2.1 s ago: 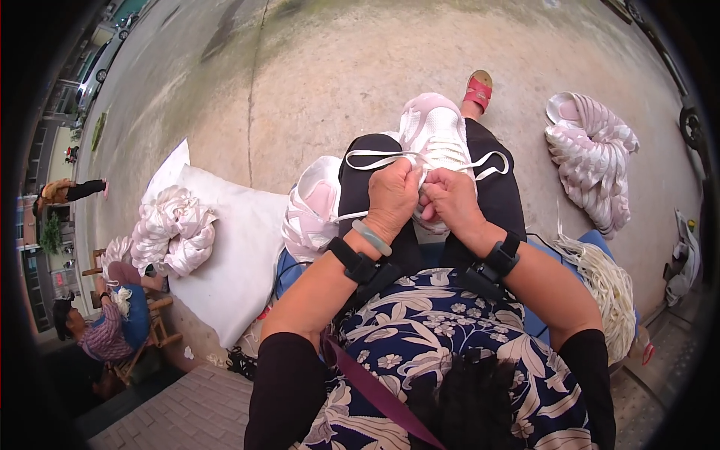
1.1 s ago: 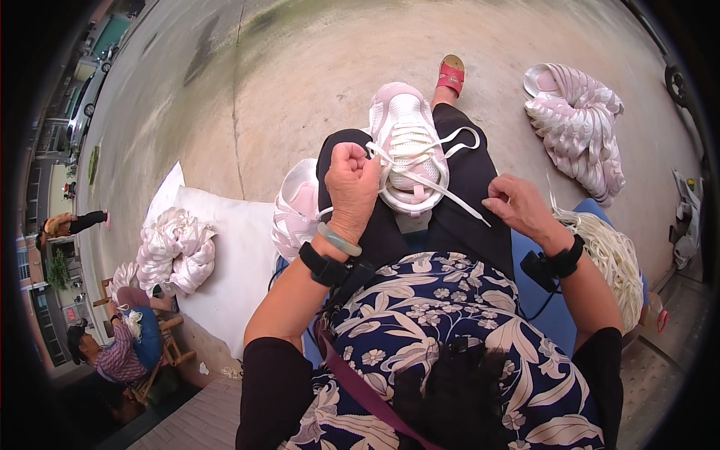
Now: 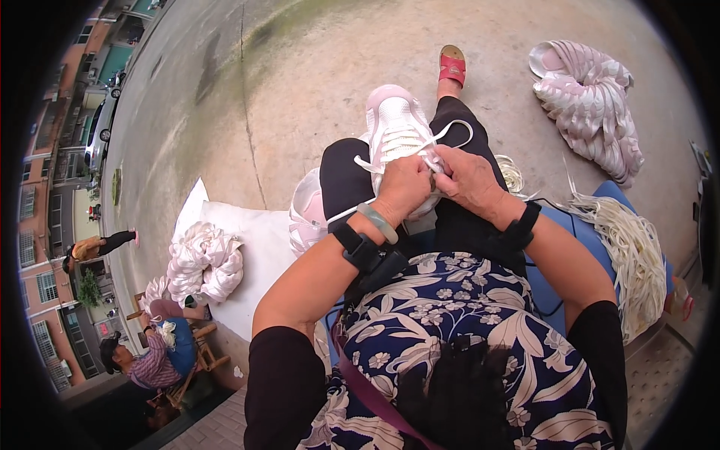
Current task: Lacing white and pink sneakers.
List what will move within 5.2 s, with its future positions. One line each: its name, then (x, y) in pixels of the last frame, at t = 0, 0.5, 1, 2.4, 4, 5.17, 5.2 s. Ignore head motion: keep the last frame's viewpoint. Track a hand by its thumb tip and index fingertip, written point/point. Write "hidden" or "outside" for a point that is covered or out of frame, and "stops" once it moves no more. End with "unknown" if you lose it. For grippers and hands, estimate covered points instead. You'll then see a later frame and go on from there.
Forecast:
white and pink sneaker upper: (401, 139) (402, 150) (402, 146) (402, 150) (402, 150) (379, 101) (379, 100)
white and pink sneaker upper: (308, 202) (308, 202) (308, 202) (308, 202) (293, 182) (380, 178) (382, 176)
white shoelace: (405, 146) (402, 166) (400, 149) (402, 161) (408, 131) stops
left hand: (426, 167)/(424, 174) (351, 202)/(347, 200) (363, 153)/(369, 157) (353, 151)/(352, 160) (259, 212)/(260, 225) (399, 236)/(382, 231) (404, 234)/(389, 228)
right hand: (436, 173)/(437, 157) (451, 151)/(454, 150) (433, 152)/(440, 162) (460, 148)/(454, 154) (453, 162)/(451, 163) (428, 162)/(428, 159) (429, 162)/(428, 160)

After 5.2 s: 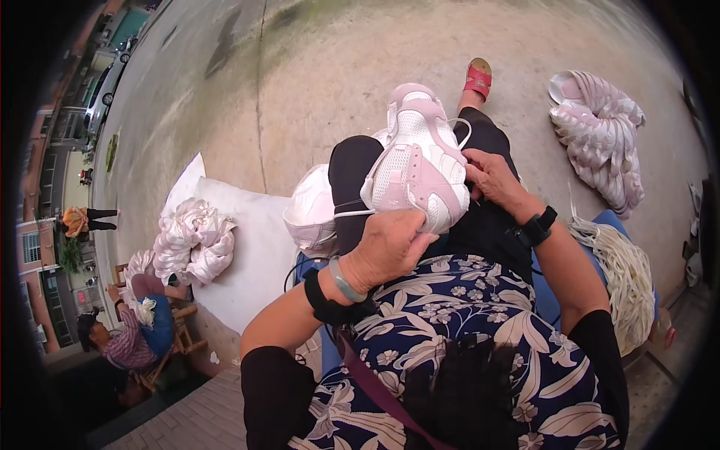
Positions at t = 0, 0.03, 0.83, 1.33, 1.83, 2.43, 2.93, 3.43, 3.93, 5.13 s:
white and pink sneaker upper: (416, 99) (416, 98) (421, 134) stops
white and pink sneaker upper: (414, 174) (416, 172) (415, 172) (394, 176) (355, 192) (403, 215) (386, 220) (362, 211) (411, 175) (411, 185)
left hand: (428, 235)/(414, 228) (434, 234)/(420, 225) (388, 203)/(386, 190) (349, 193)/(343, 209) (325, 137)/(328, 123) (364, 161)/(371, 159) (381, 175)/(377, 176) (396, 174)/(384, 170) (360, 211)/(360, 200) (357, 214)/(365, 219)
right hand: (459, 167)/(456, 164) (459, 167)/(456, 164) (455, 189)/(443, 173) (427, 180)/(414, 151) (373, 230)/(372, 229) (445, 274)/(433, 265) (450, 262)/(440, 255) (378, 257)/(371, 196) (425, 167)/(409, 162) (435, 167)/(420, 166)

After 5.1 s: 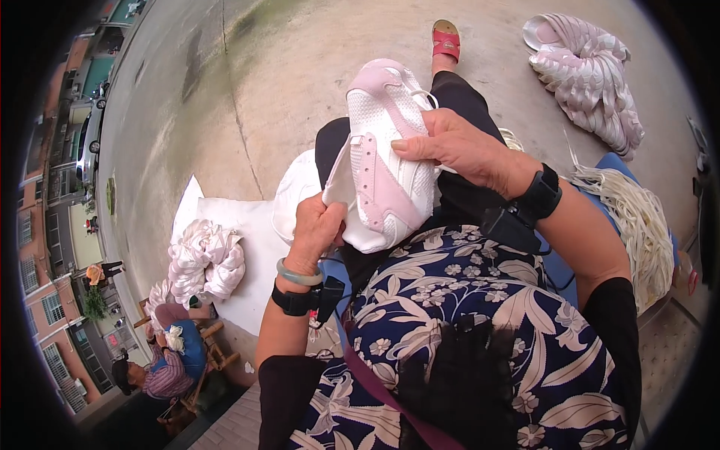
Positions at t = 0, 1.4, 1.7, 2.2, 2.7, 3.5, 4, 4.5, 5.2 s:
white and pink sneaker upper: (382, 166) (400, 137) (408, 136) (399, 154) (403, 165) (407, 133) stops
white shoelace: hidden hidden hidden hidden (502, 155) (504, 141) (416, 153) (435, 141) (437, 131)
left hand: (338, 207)/(348, 209) (394, 163)/(384, 153) (405, 166)/(392, 152) (392, 186)/(367, 159) (392, 199)/(368, 166) (516, 193)/(508, 129) (374, 170)/(374, 180) (424, 149)/(425, 155) (399, 150)/(399, 151)
right hand: (395, 145)/(383, 146) (416, 140)/(412, 106) (427, 142)/(422, 103) (520, 154)/(519, 153) (499, 161)/(497, 161) (523, 153)/(524, 145) unknown

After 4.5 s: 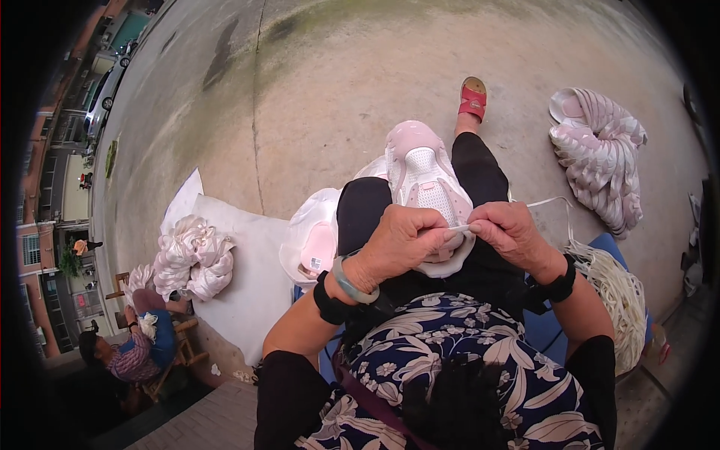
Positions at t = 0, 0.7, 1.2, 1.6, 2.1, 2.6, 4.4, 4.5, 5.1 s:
white and pink sneaker upper: (433, 200) (433, 200) (429, 205) (427, 208) (433, 213) (432, 212) (432, 213) (431, 213) (448, 197)
white shoelace: (459, 228) (458, 208) (433, 197) (427, 185) (434, 186) (436, 186) (427, 192) (426, 192) (447, 159)
left hand: (449, 235)/(447, 238) (422, 224)/(421, 224) (425, 207)/(422, 197) (421, 191)/(414, 185) (427, 191)/(421, 186) (426, 190)/(419, 186) (420, 202)/(417, 191) (420, 202)/(417, 191) (442, 167)/(434, 159)
right hand: (473, 225)/(472, 221) (511, 190)/(511, 181) (449, 200)/(446, 198) (443, 183)/(443, 182) (448, 187)/(449, 185) (451, 189)/(450, 189) (439, 192)/(441, 189) (439, 193)/(441, 190) (451, 163)/(454, 164)

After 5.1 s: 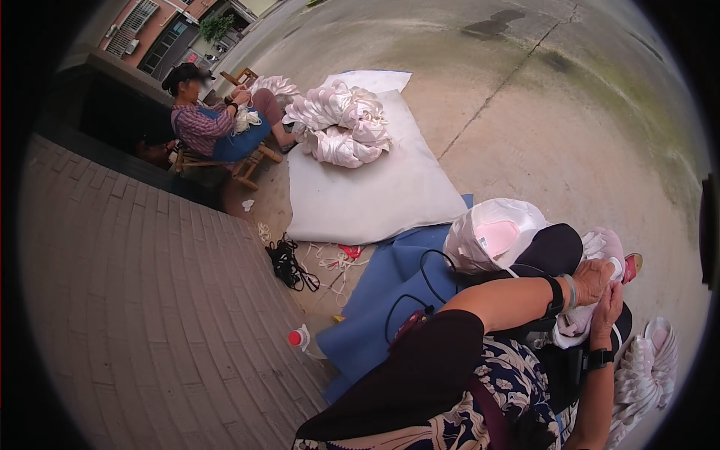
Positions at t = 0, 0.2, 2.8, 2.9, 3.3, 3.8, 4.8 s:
white shoelace: (611, 281) (616, 281) (604, 273) (604, 270) (603, 271) (590, 276) (600, 277)
left hand: (606, 282)/(607, 272) (608, 281)/(607, 271) (448, 54)/(451, 53) (443, 42)/(446, 41) (417, 23)/(422, 20) (371, 23)/(371, 31) (611, 222)/(605, 223)

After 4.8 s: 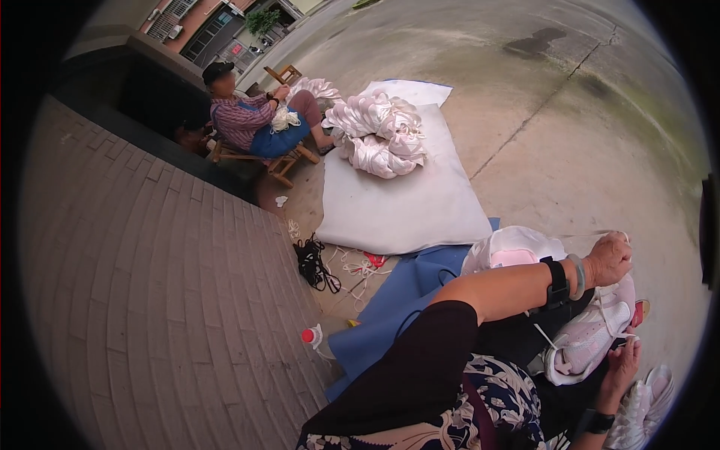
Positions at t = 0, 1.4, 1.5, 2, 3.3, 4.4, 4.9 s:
left hand: (626, 267)/(620, 266) (592, 354)/(592, 346) (592, 354)/(592, 347) (592, 339)/(596, 338) (598, 310)/(592, 315) (601, 319)/(602, 311) (594, 338)/(602, 324)
right hand: (631, 339)/(631, 330) (621, 352)/(621, 349) (621, 352)/(621, 349) (610, 346)/(608, 345) (590, 347)/(599, 339) (591, 347)/(607, 327) (603, 340)/(609, 329)

